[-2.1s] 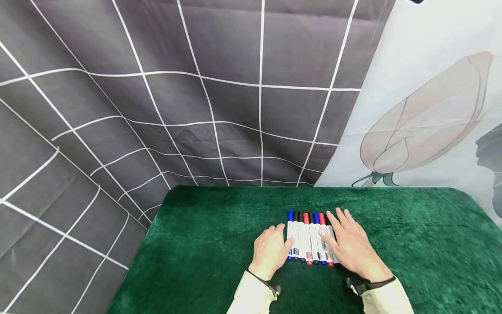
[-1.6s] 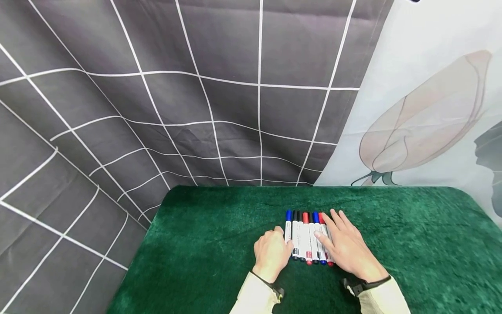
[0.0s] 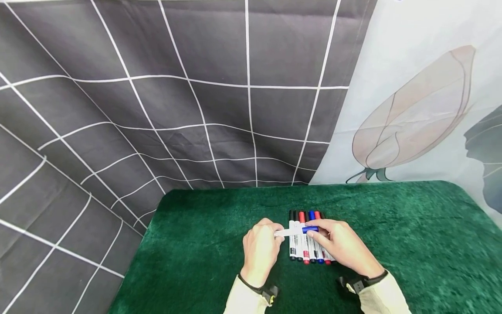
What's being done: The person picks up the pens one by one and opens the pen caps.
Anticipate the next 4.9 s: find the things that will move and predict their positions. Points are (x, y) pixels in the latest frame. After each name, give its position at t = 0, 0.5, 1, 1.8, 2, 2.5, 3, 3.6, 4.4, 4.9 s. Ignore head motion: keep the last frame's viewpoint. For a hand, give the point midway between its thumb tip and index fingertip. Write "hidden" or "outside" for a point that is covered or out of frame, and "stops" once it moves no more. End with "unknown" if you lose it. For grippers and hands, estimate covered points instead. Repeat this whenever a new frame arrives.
white marker with blue end: (288, 232) (293, 225) (300, 229) (300, 232) (299, 234) (299, 236) (298, 237) (295, 236) (293, 238) (292, 232)
left hand: (285, 234) (300, 227) (309, 229) (307, 234) (307, 235) (306, 241) (302, 245) (299, 245) (299, 247) (301, 236)

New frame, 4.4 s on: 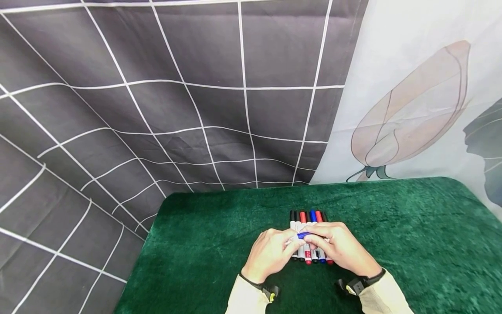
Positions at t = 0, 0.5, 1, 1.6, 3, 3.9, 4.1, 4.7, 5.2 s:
white marker with blue end: (293, 238) (293, 232) (284, 221) (266, 213) (259, 222) stops
blue marker cap: (304, 235) (306, 226) (333, 209) (347, 201) (350, 213) (347, 217) stops
left hand: (300, 247) (302, 237) (289, 222) (271, 211) (265, 226) (268, 228) (268, 229) (266, 225) (275, 222)
right hand: (308, 236) (306, 229) (332, 210) (352, 202) (358, 219) (353, 224) (353, 224) (352, 224) (356, 217)

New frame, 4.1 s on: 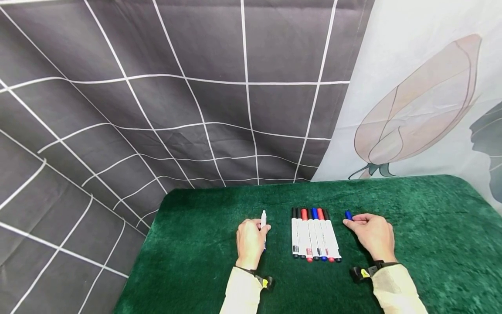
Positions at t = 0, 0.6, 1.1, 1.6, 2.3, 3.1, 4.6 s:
black marker cap: (294, 213) (294, 213) (294, 213) (294, 213) (292, 215) (309, 222) (308, 227)
left hand: (270, 226) (267, 222) (276, 220) (296, 233) (292, 243) (290, 235) (307, 230)
right hand: (355, 222) (354, 222) (358, 215) (349, 209) (332, 213) (317, 217) (312, 225)

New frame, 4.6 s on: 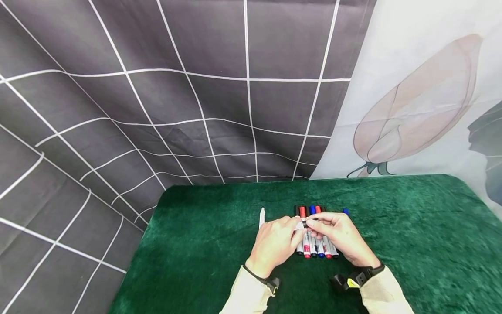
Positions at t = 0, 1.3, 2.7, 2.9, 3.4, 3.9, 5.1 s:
white marker with black end: (299, 226) (296, 229) (292, 230) (292, 230) (291, 231) (290, 231) (287, 233)
left hand: (305, 227) (301, 235) (299, 238) stops
right hand: (311, 222) (305, 226) (306, 227) (306, 227) (305, 228) stops

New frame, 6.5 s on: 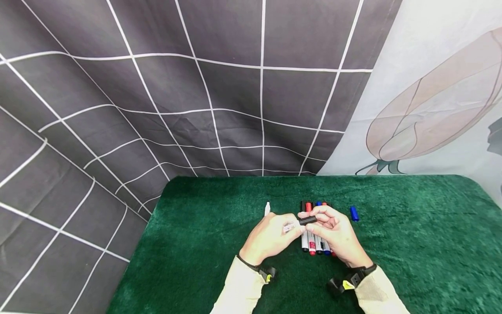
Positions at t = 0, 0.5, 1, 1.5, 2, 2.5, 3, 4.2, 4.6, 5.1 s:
white marker with black end: (291, 227) (288, 224) (283, 207) (267, 203) (261, 203) (258, 206) (258, 211) (260, 216) stops
black marker cap: (307, 221) (311, 215) (333, 199) (344, 194) (346, 195) (353, 200) (359, 205) stops
left hand: (305, 233) (300, 233) (286, 209) (272, 201) (264, 203) (262, 207) (262, 211) stops
right hand: (312, 222) (316, 211) (339, 196) (351, 196) (353, 197) (359, 202) (367, 208) stops

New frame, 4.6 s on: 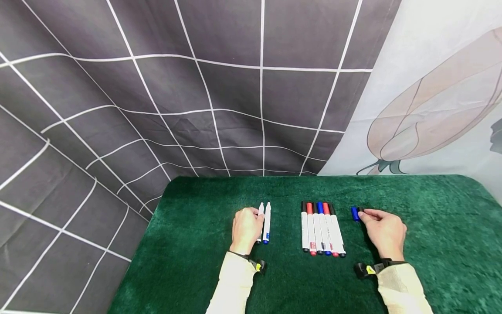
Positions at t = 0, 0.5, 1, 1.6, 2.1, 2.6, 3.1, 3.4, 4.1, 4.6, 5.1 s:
left hand: (264, 214) (265, 212) (267, 213) (290, 215) (303, 228) (305, 236) (307, 245) (302, 244) (301, 234) (299, 236) (311, 222)
right hand: (369, 212) (368, 212) (369, 212) (366, 205) (357, 202) (352, 204) (351, 204) (349, 205) (340, 202) (330, 212) (328, 213)

